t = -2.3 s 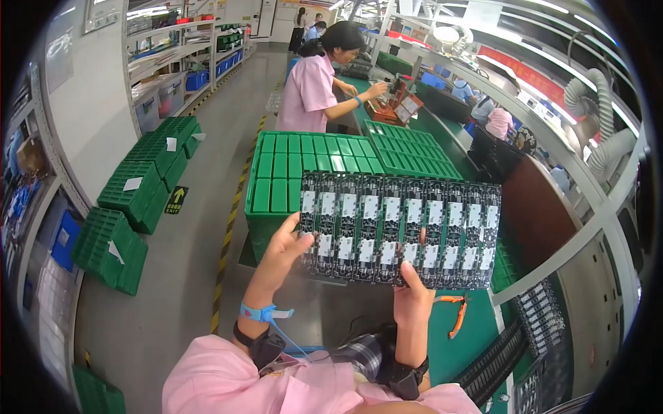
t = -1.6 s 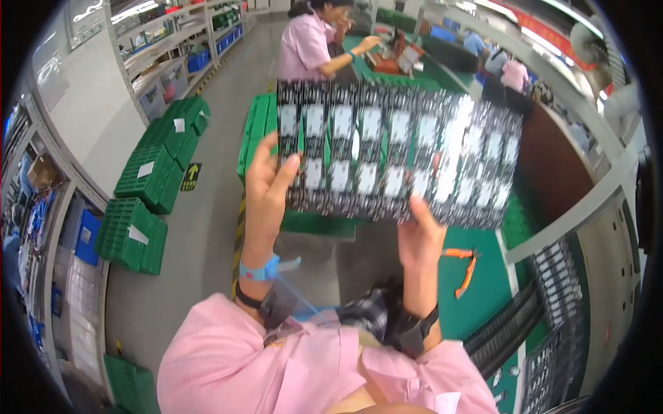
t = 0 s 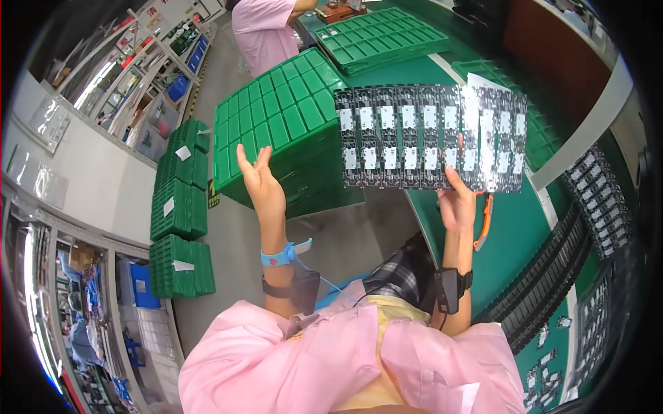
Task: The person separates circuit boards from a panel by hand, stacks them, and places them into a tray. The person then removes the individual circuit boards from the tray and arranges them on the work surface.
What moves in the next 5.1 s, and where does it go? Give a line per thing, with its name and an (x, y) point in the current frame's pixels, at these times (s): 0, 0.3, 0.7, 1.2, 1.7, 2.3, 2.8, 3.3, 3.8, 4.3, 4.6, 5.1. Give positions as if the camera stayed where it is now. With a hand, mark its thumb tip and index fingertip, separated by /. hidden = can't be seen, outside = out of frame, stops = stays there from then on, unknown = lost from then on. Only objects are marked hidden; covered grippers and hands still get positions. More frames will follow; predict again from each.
black circuit board panel: (431, 138) (439, 150) (445, 147) (464, 195) (517, 300) (521, 334) (519, 379) (510, 387) (512, 381) (514, 373) (503, 403) (485, 393)
left hand: (261, 162)/(243, 146) (268, 144)/(255, 128) (364, 124)/(376, 123) (371, 167)/(374, 151) (464, 221)/(473, 202) (485, 238)/(496, 222) (489, 297)/(515, 306) (482, 383)/(510, 372) (478, 411)/(509, 377) (469, 411)/(505, 378) (467, 382)/(497, 379) (485, 351)/(484, 361)
right hand: (449, 168)/(458, 140) (450, 179)/(457, 158) (452, 179)/(469, 158) (495, 253)/(505, 221) (519, 349)/(540, 327) (516, 382)/(535, 360) outside outside/(533, 403) outside/(537, 403) outside/(535, 398) outside/(540, 391) outside/(534, 392)

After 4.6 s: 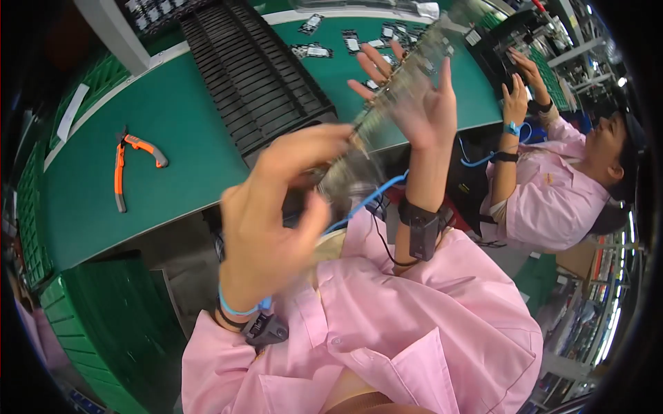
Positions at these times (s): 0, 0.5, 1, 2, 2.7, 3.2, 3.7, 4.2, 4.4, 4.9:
black circuit board panel: (388, 103) (368, 136) (355, 85) (278, 9) (254, 94) (244, 91) (251, 86) (215, 19) (215, 12) outside
left hand: (318, 186)/(302, 138) (270, 157)/(282, 159) (259, 71)/(273, 50) (165, 91)/(161, 81) (123, 156)/(123, 140) (150, 109)/(120, 59) (230, 93)/(197, 56) (201, 10)/outside outside outside
right hand: (435, 59)/(392, 45) (434, 78)/(393, 54) (387, 52)/(348, 36) (385, 22)/(349, 24) (293, 154)/(303, 107) (307, 97)/(293, 64) (264, 86)/(268, 61) outside outside outside

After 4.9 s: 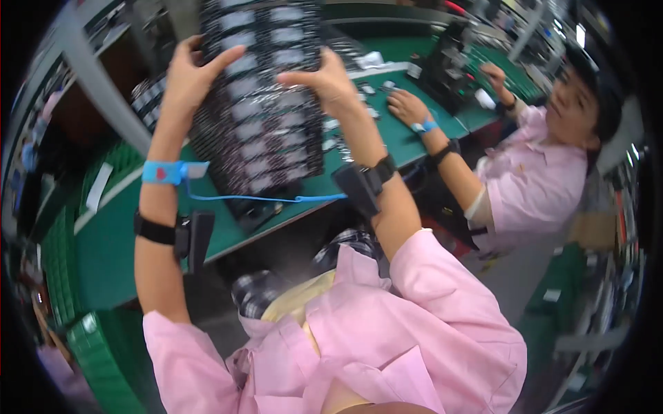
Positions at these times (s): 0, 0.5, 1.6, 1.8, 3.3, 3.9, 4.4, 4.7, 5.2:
black circuit board panel: (264, 88) (298, 74) (251, 88) (254, 91) (239, 84) (239, 92) stops
left hand: (235, 55)/(210, 44) (282, 37)/(261, 18) (226, 23)/(211, 19) (220, 46)/(205, 40) (238, 90)/(201, 87) (209, 75)/(201, 70) (223, 70)/(210, 67) (222, 72)/(209, 67) (227, 81)/(216, 73)
right hand: (280, 83)/(292, 52) (311, 38)/(344, 18) (271, 58)/(287, 36) (262, 83)/(279, 55) (254, 80)/(274, 49) (249, 71)/(259, 45) (249, 72)/(258, 59) (247, 73)/(256, 61) (259, 61)/(268, 49)

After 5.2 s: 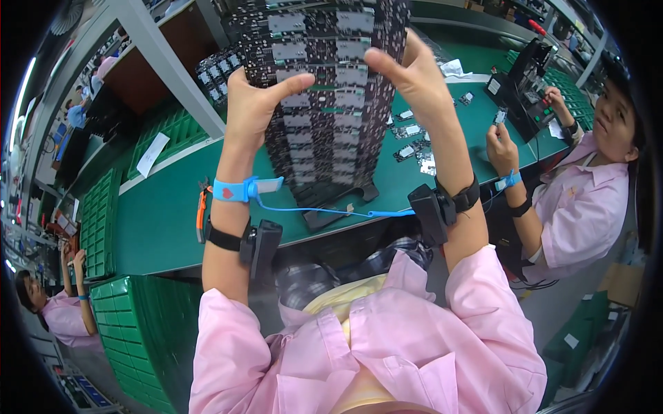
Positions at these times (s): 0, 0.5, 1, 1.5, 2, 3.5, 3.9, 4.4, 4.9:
black circuit board panel: (323, 88) (325, 75) (318, 70) (317, 73) (323, 124) (449, 178) (389, 103) (446, 104) (475, 66)
narrow circuit board strip: hidden hidden hidden hidden hidden (300, 138) (340, 111) stops
left hand: (313, 76)/(298, 64) (305, 39)/(282, 18) (298, 41)/(276, 30) (296, 42)/(274, 27) (270, 20)/(253, 15) (351, 138)/(355, 113) (361, 62)/(355, 53) (391, 49)/(395, 46) (411, 56)/(418, 72)
right hand: (353, 59)/(362, 45) (340, 45)/(360, 23) (330, 42)/(350, 16) (329, 28)/outside (344, 91)/(351, 53) (444, 199)/(449, 178) (433, 143)/(432, 119) (434, 83)/(437, 70) (502, 54)/(496, 58)

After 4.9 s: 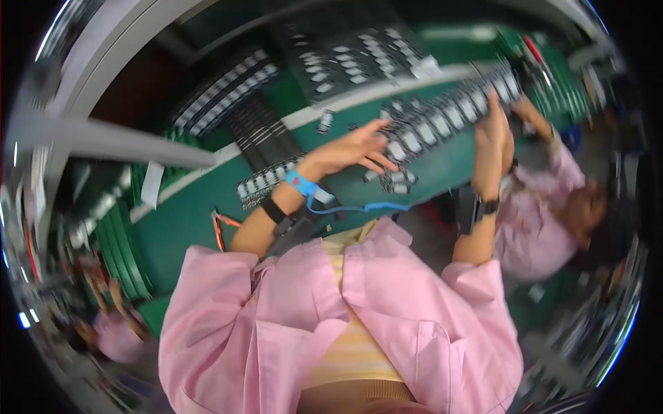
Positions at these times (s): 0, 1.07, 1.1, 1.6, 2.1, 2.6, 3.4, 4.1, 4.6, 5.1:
black circuit board panel: (448, 119) (382, 167) (393, 167) (409, 162) (404, 165) (356, 70) (359, 109) (370, 79) (376, 78) (386, 88)
left hand: (379, 131)/(387, 126) (385, 88)/(370, 96) (395, 88)/(378, 95) (341, 17)/(340, 30) (334, 33)/(333, 32) (366, 15)/(357, 24) (324, 28)/(322, 22) (358, 19)/(353, 23) (382, 20)/(380, 21) (348, 22)/(345, 19)
right hand: (485, 93)/(478, 91) (367, 128)/(368, 115) (377, 122)/(379, 113) (420, 112)/(410, 115) (413, 138)/(409, 135) (359, 30)/(363, 33) (369, 67)/(363, 73) (375, 44)/(381, 48) (379, 47)/(380, 45) (388, 54)/(390, 56)

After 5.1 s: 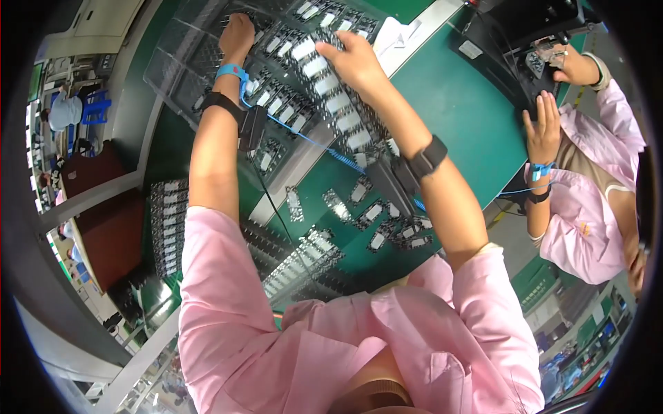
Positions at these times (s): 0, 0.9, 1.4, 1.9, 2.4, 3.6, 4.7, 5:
black circuit board panel: (340, 101) (302, 72) (334, 83) (316, 58) (338, 38) (309, 27) (364, 44) (380, 142)
small circuit board: hidden hidden hidden hidden hidden hidden (341, 3) outside
left hand: (242, 20)/(239, 17) outside/(271, 22) (234, 21)/(227, 19) outside/(294, 13) outside outside outside outside
right hand: (310, 49)/(317, 44) (284, 32)/(295, 28) (328, 40)/(334, 45) (309, 28)/(321, 30) (326, 11)/(334, 14) outside (363, 14)/(375, 11) (383, 99)/(386, 87)

